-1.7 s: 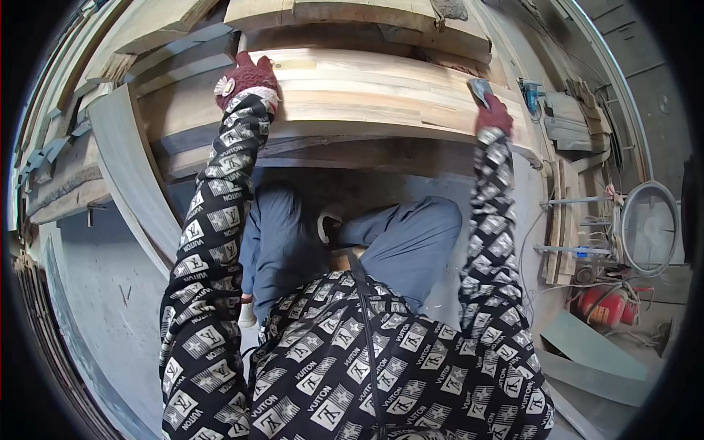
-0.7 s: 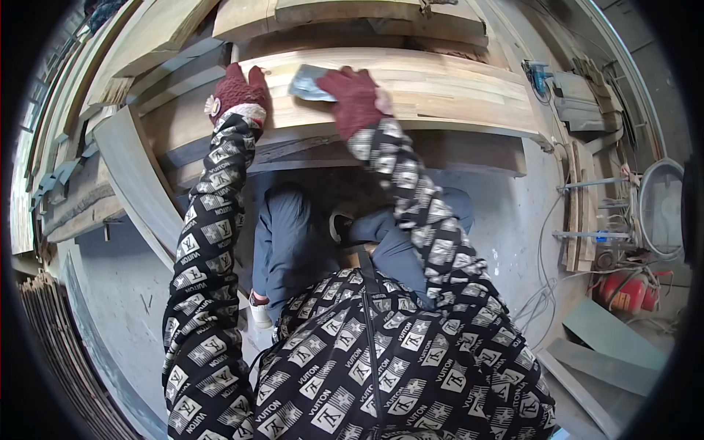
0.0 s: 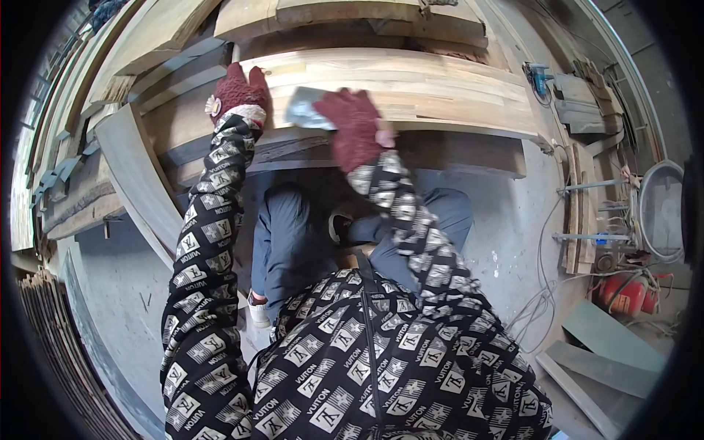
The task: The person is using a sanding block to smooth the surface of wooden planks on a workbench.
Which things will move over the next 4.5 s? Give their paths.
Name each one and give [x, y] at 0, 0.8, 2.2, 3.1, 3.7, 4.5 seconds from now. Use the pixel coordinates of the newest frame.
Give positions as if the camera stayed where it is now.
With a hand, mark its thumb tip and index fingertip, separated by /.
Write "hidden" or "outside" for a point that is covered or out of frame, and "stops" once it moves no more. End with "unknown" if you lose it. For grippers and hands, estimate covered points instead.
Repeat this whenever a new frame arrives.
grey-blue sanding block: [311, 108] [370, 93] [335, 108] [468, 91] [377, 84] [442, 73]
right hand: [334, 124]/[327, 105] [395, 109]/[381, 90] [356, 124]/[348, 108] [475, 105]/[473, 91] [396, 97]/[384, 81] [451, 83]/[447, 71]

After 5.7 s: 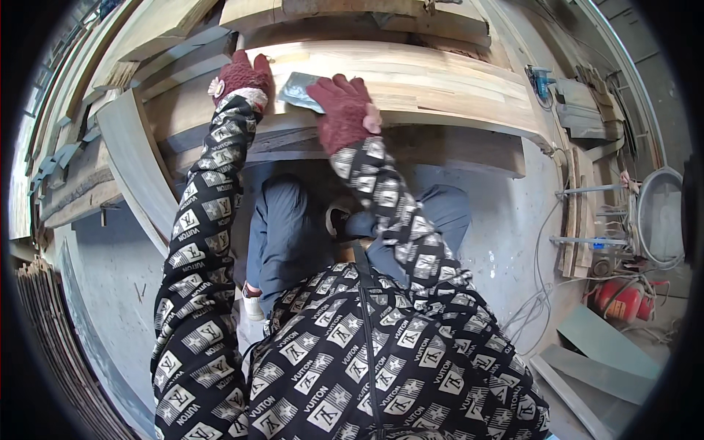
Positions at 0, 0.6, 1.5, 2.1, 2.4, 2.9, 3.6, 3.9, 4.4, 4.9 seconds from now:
grey-blue sanding block: [304, 92] [346, 87] [383, 101] [378, 96] [522, 114] [439, 93] [490, 97] [541, 120] [489, 96] [462, 99]
left hand: [262, 56]/[243, 56] [270, 50]/[249, 51] [266, 52]/[245, 50] [271, 51]/[252, 46] [271, 49]/[252, 47] [266, 51]/[242, 49] [283, 47]/[261, 44] [270, 49]/[249, 47] stops
right hand: [323, 111]/[317, 87] [356, 101]/[354, 85] [394, 114]/[388, 96] [396, 113]/[386, 96] [524, 123]/[521, 114] [450, 107]/[443, 92] [500, 115]/[498, 94] [544, 121]/[547, 118] [489, 111]/[489, 93] [474, 115]/[469, 97]

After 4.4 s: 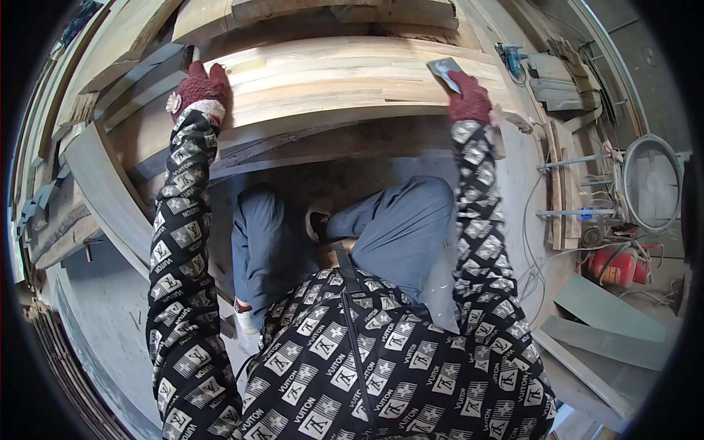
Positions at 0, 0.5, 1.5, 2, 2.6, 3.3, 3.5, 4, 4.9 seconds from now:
grey-blue sanding block: [448, 75] [419, 83] [296, 111] [309, 85] [398, 61] [376, 47] [358, 71] [260, 103] [392, 69]
right hand: [450, 90]/[447, 71] [434, 97]/[427, 80] [333, 119]/[319, 100] [349, 90]/[350, 73] [406, 76]/[408, 63] [380, 58]/[379, 43] [375, 87]/[366, 67] [279, 113]/[270, 94] [408, 87]/[402, 68]

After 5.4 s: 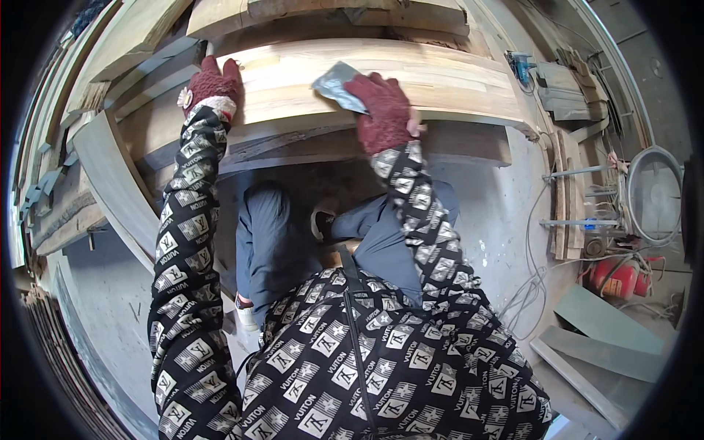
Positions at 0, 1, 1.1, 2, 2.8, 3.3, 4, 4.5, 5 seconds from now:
grey-blue sanding block: [341, 87] [513, 96] [486, 82] [363, 54] [345, 56] [432, 49] [430, 43] [503, 82] [400, 84]
left hand: [232, 60]/[209, 60] [242, 54]/[220, 53] [233, 57]/[213, 58] [233, 61]/[212, 61] [232, 61]/[211, 62] [247, 52]/[226, 54] [239, 57]/[217, 59] stops
right hand: [367, 108]/[350, 85] [505, 103]/[509, 95] [485, 92]/[490, 81] [378, 64]/[374, 51] [379, 68]/[363, 49] [474, 71]/[473, 58] [445, 59]/[442, 46] [499, 95]/[499, 82] [418, 98]/[411, 82]

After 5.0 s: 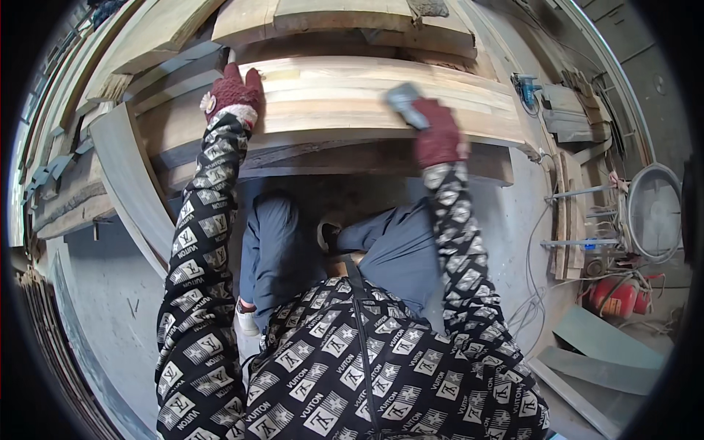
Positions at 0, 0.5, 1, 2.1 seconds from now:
grey-blue sanding block: [407, 104] [337, 114] [430, 95] [406, 107]
right hand: [423, 118]/[418, 102] [374, 129]/[359, 110] [428, 101]/[430, 87] [422, 117]/[412, 97]

